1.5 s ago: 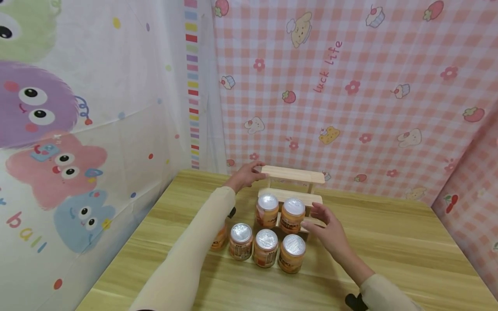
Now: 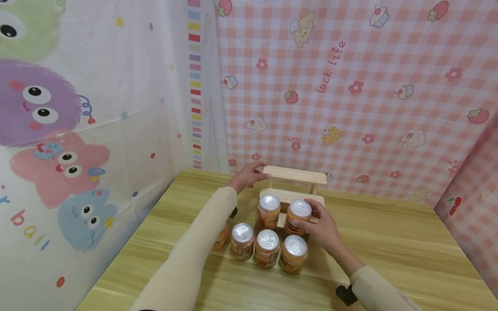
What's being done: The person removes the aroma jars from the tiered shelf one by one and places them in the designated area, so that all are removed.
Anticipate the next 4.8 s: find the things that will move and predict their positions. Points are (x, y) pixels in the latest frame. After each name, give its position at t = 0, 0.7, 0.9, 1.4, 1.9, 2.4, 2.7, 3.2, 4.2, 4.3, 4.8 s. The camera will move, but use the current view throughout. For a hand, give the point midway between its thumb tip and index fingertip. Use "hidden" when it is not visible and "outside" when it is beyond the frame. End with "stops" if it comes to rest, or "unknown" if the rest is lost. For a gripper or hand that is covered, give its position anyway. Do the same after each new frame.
orange aroma jar with silver lid: (298, 218) (318, 224) (323, 228) (325, 243) (324, 252) stops
right hand: (296, 207) (315, 213) (319, 219) (321, 233) (320, 241) (319, 243) (323, 236) (312, 217) (273, 199) (272, 199) (268, 201)

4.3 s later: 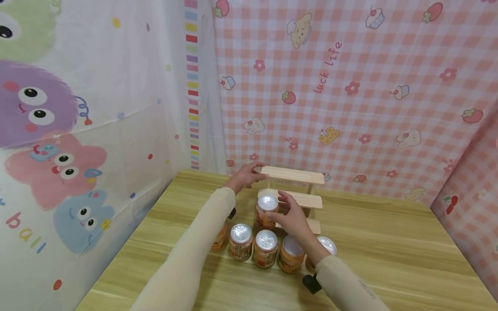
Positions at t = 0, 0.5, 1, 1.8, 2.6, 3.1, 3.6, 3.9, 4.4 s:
orange aroma jar with silver lid: (267, 212) (267, 211) (268, 211) (287, 201) (316, 201) (336, 210) (347, 224) (350, 234) (350, 246)
right hand: (270, 199) (266, 202) (268, 202) (284, 192) (315, 190) (335, 198) (345, 213) (348, 223) (346, 235)

